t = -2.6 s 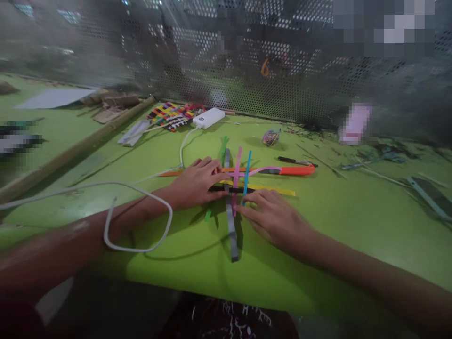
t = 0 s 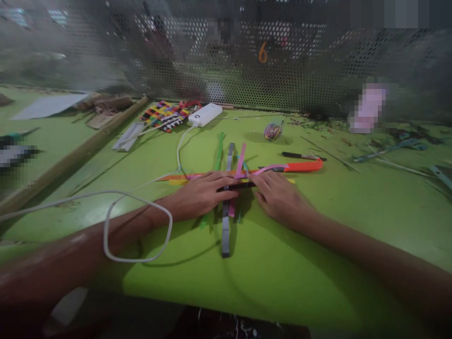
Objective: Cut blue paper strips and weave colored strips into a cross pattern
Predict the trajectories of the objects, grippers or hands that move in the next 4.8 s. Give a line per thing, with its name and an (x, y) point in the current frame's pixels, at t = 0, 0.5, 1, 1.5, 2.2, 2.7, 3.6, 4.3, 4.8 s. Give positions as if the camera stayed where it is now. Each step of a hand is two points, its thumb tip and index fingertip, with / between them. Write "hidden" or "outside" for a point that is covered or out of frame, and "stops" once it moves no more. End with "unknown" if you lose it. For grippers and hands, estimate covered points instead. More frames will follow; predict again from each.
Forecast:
blue paper strip: (246, 174) (248, 186) (242, 186) (243, 186) (243, 185) (241, 183) (244, 190) (244, 199) (244, 197)
left hand: (224, 194)/(240, 194) (227, 191)/(241, 183) (221, 187)/(238, 181) (221, 188)/(223, 174) (218, 198)/(227, 179) (216, 189)/(224, 180) (218, 190)/(224, 179) (217, 195)/(228, 182) (224, 198)/(232, 181)
right hand: (256, 190)/(247, 177) (258, 190)/(248, 182) (262, 192)/(244, 182) (260, 191)/(245, 182) (261, 193)/(246, 182) (251, 193)/(245, 186) (258, 198)/(245, 190) (257, 199)/(242, 190) (255, 201)/(239, 188)

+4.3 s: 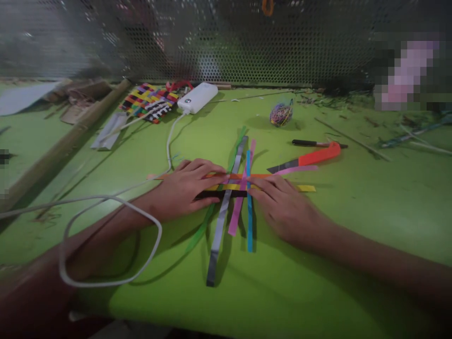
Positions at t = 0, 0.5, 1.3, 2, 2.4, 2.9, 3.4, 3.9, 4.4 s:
left hand: (218, 195)/(230, 179) (226, 198)/(234, 178) (230, 201)/(232, 181) (231, 194)/(229, 185) (231, 193)/(229, 183) (232, 193)/(234, 181) (229, 192)/(238, 184) (229, 191)/(238, 184) (228, 191)/(234, 179)

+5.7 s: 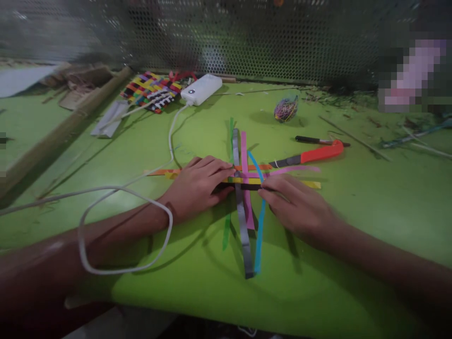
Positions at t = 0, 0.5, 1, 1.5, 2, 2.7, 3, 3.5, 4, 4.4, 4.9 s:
blue paper strip: (263, 209) (294, 227) (294, 251) (289, 255) (278, 264) (297, 258) (314, 260) (316, 250) (308, 248) (282, 243) (283, 243)
left hand: (231, 186)/(235, 172) (233, 186)/(235, 172) (232, 185)/(235, 174) (231, 184)/(240, 176) (231, 185)/(240, 174) (230, 183)/(239, 174) (232, 186)/(243, 175) (232, 187)/(244, 175) (232, 187)/(242, 176) (233, 184)/(246, 174) (229, 180)/(250, 175)
right hand: (268, 197)/(260, 194) (277, 195)/(273, 198) (272, 207)/(264, 214) (266, 218)/(258, 219) (274, 217)/(261, 214) (278, 219)/(264, 212) (283, 210)/(267, 205) (283, 199)/(271, 196) (277, 208)/(265, 202) (265, 207)/(263, 211) (267, 210)/(269, 220)

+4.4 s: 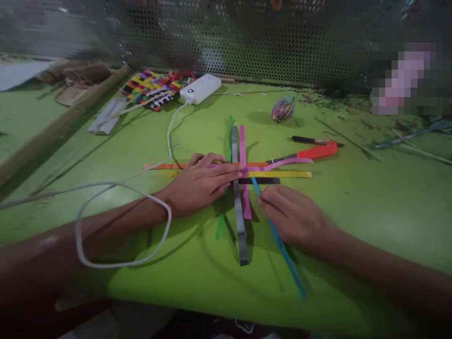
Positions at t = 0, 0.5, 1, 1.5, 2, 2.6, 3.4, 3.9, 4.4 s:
blue paper strip: (278, 239) (279, 239) (286, 235) (289, 246) (287, 243) (262, 226) (271, 231) stops
left hand: (231, 182)/(243, 173) (226, 179)/(248, 174) (229, 179)/(244, 175) (228, 180)/(240, 178) (232, 181)/(241, 178) (233, 180)/(244, 175) (227, 178)/(239, 177) (244, 168)/(248, 167) (247, 167)/(254, 162)
right hand: (262, 204)/(260, 209) (264, 207)/(265, 217) (271, 211)/(268, 217) (274, 209)/(265, 214) (271, 206)/(263, 209) (267, 202)/(255, 197) (253, 196)/(248, 179) (255, 196)/(249, 179) (256, 196)/(249, 183)

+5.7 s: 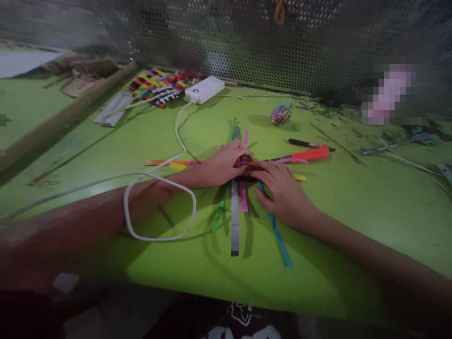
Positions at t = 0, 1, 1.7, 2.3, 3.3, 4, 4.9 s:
blue paper strip: (272, 218) (277, 221) (280, 223) (278, 224) (280, 223) (278, 217) (274, 215)

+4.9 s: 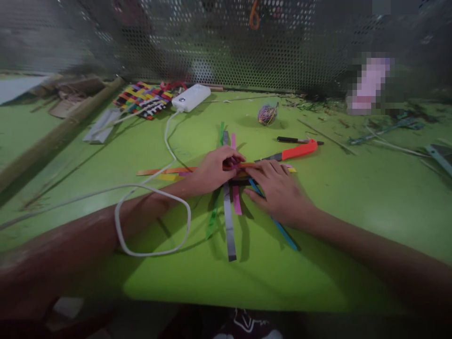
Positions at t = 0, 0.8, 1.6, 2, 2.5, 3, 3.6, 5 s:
blue paper strip: (269, 213) (262, 202) (241, 196) (242, 195) (243, 186) (241, 186) (240, 191) (240, 191)
left hand: (233, 169)/(242, 162) (235, 169)/(242, 163) (236, 169)/(243, 162) (235, 167)/(241, 162) (233, 166)/(240, 165) (230, 163)/(240, 160) (234, 163)/(242, 160) (211, 179)/(215, 170)
right hand: (244, 188)/(246, 170) (251, 194)/(250, 189) (247, 203)/(241, 189) (254, 206)/(240, 202) (247, 203)/(243, 194) (243, 210)/(240, 196) (242, 213)/(239, 198) (256, 184)/(249, 173)

